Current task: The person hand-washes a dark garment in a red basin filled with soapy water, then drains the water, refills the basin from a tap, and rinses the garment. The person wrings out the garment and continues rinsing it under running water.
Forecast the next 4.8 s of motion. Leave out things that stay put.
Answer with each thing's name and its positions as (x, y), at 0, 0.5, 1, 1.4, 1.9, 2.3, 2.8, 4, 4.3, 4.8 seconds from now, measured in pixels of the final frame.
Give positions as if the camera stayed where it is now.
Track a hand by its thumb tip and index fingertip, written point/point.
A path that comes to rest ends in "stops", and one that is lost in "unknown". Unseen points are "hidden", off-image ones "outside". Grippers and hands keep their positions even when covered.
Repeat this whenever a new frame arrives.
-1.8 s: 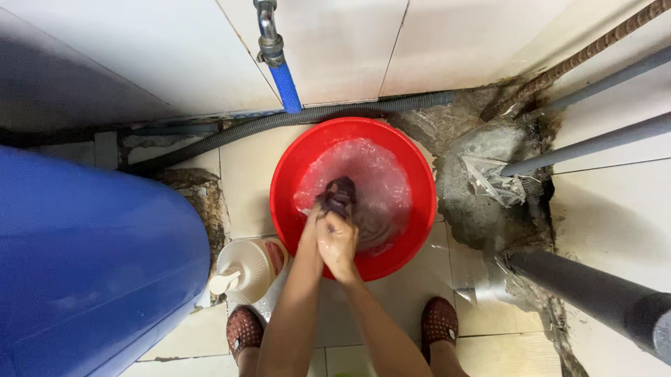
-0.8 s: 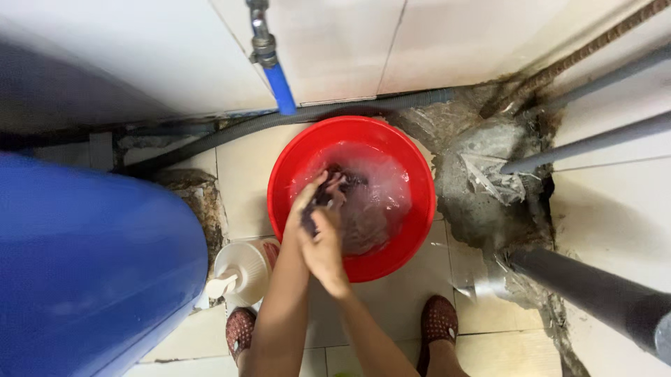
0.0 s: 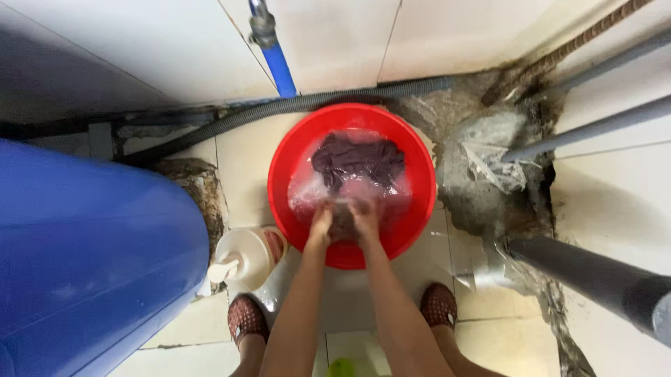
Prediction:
small white cloth: (343, 217) (324, 210) (323, 220) (334, 218) (326, 219) (322, 211) (314, 204) (322, 221) (333, 209) (356, 210)
left hand: (329, 200)/(335, 194) (326, 202)/(339, 200) (320, 205)/(325, 203) (328, 206)/(334, 204) (325, 202)/(331, 201) (317, 197)/(322, 195) (307, 202)/(320, 187) (329, 200)/(337, 190) (335, 205)/(344, 193) (332, 199)/(341, 189)
right hand: (353, 206)/(363, 199) (324, 204)/(327, 204) (354, 186)/(358, 188) (220, 264)/(226, 261) (220, 273)/(230, 261) (215, 275)/(231, 259) (302, 228)/(313, 191) (306, 214)/(314, 221) (336, 196)/(339, 203) (376, 181)/(358, 186)

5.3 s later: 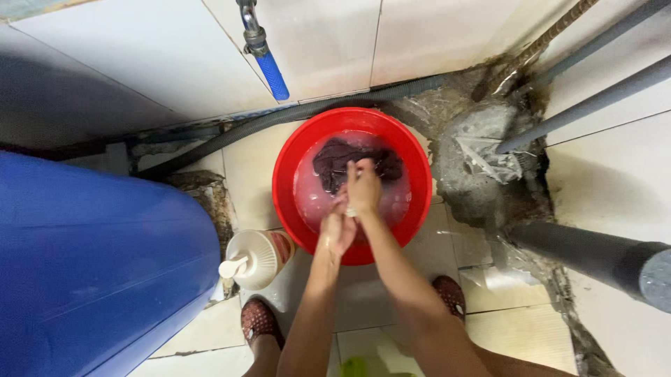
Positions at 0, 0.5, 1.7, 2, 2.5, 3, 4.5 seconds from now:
small white cloth: (350, 207) hidden (348, 208) (347, 195) (350, 190) (338, 191) (334, 193)
left hand: (337, 203)/(343, 189) (338, 194)/(346, 177) (348, 192)/(354, 181) (343, 192)/(354, 179) (353, 198)/(353, 188) (324, 181)/(328, 177) (303, 182)/(314, 159)
right hand: (341, 177)/(343, 187) (337, 188)/(334, 199) (359, 163)/(349, 182) (349, 167)/(347, 184) (358, 153)/(359, 167) (371, 187)/(366, 187) (356, 201)/(352, 196)

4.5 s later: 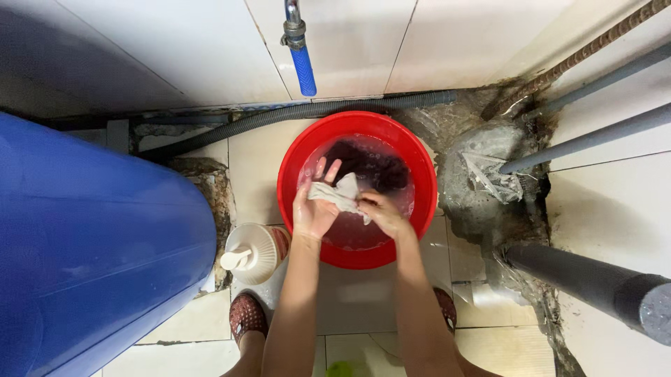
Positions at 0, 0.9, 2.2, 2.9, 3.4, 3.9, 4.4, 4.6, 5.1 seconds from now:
small white cloth: (340, 195) hidden hidden (370, 182) (358, 204) (347, 213) (346, 206) (357, 204) (328, 212)
left hand: (312, 181)/(323, 159) (327, 190)/(342, 181) (347, 190)/(360, 179) (353, 199)/(358, 196) (326, 190)/(330, 188) (334, 203)/(343, 204) (345, 191)/(356, 196) (340, 191)/(347, 197) (334, 192)/(346, 196)
right hand: (360, 204)/(356, 200) (327, 200)/(339, 186) (344, 195)/(345, 200) (379, 185)/(373, 160) (390, 219)/(387, 205) (351, 214)/(350, 208) (340, 203)/(341, 203) (372, 205)/(376, 203) (315, 231)/(313, 233)

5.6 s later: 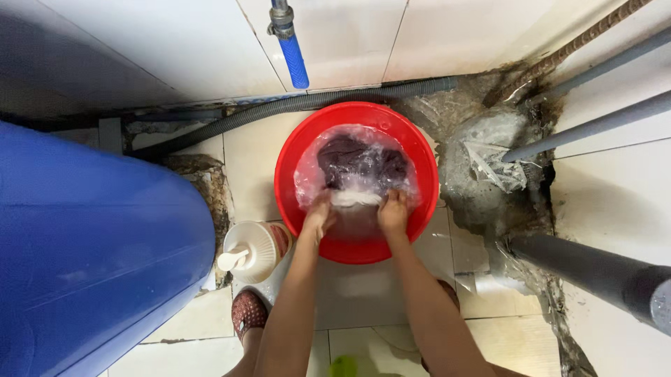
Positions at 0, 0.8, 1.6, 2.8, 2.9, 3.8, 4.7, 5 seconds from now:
dark purple garment: (361, 163) (361, 163) (361, 163) (361, 163) (361, 163) (361, 163) (348, 177) (350, 176)
small white cloth: (354, 197) (341, 209) (351, 195) (339, 206) (341, 209) (359, 228) hidden hidden
left hand: (330, 194)/(331, 195) (331, 190)/(342, 195) (328, 191)/(331, 181) (343, 194)/(355, 200) (342, 194)/(356, 203) (359, 217)/(366, 219) (342, 179)/(353, 182) (344, 181)/(351, 189)
right hand: (384, 193)/(389, 188) (351, 196)/(355, 205) (370, 178)/(369, 176) (329, 217)/(329, 216) (334, 205)/(336, 208) (368, 201)/(380, 180) (353, 179)/(359, 167) (339, 189)/(346, 195)

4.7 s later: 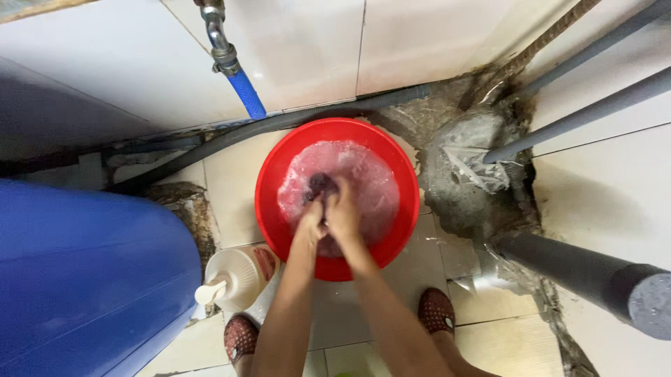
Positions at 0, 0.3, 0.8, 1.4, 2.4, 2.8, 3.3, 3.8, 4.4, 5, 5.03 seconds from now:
dark purple garment: (322, 191) (325, 189) (345, 194) (310, 198) (338, 188) (357, 175) (340, 206) (323, 214) (314, 199) (307, 205) (308, 207)
left hand: (324, 190)/(335, 192) (325, 192)/(333, 199) (321, 199)/(323, 190) (323, 183)/(313, 181) (328, 197)/(334, 175) (337, 186)/(331, 171) (346, 227)/(345, 196) (313, 191)/(326, 179) (318, 175)/(313, 169) (297, 186)/(292, 183) (295, 185)/(289, 183)
right hand: (332, 190)/(337, 177) (320, 201)/(328, 206) (368, 184)/(371, 177) (323, 211)/(324, 205) (367, 195)/(371, 193) (382, 172)/(384, 165) (357, 191)/(342, 188) (350, 207)/(336, 204) (314, 216)/(311, 203) (317, 219)/(321, 191) (319, 223)/(323, 190)

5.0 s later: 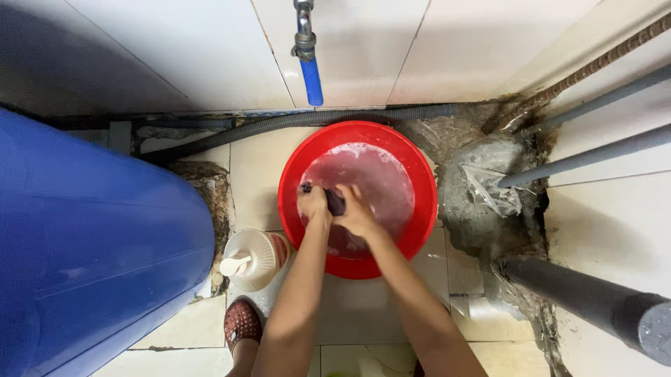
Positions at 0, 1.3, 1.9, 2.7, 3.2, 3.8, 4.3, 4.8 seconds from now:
dark purple garment: (332, 201) (353, 211) (351, 212) (342, 205) (341, 211) (348, 207) (339, 208) (308, 205)
small white cloth: hidden (375, 198) hidden hidden hidden (393, 205) (404, 198) (443, 232)
left hand: (319, 179)/(314, 177) (355, 186)/(350, 173) (354, 185)/(359, 178) (338, 177)/(344, 168) (325, 188)/(326, 182) (339, 172)/(339, 167) (337, 170)/(326, 155) (305, 172)/(277, 165)
right hand: (338, 219)/(346, 188) (374, 176)/(372, 171) (377, 187)/(364, 205) (332, 213)/(340, 213) (339, 217)/(347, 211) (380, 202)/(385, 187) (407, 186)/(407, 181) (426, 232)/(439, 229)

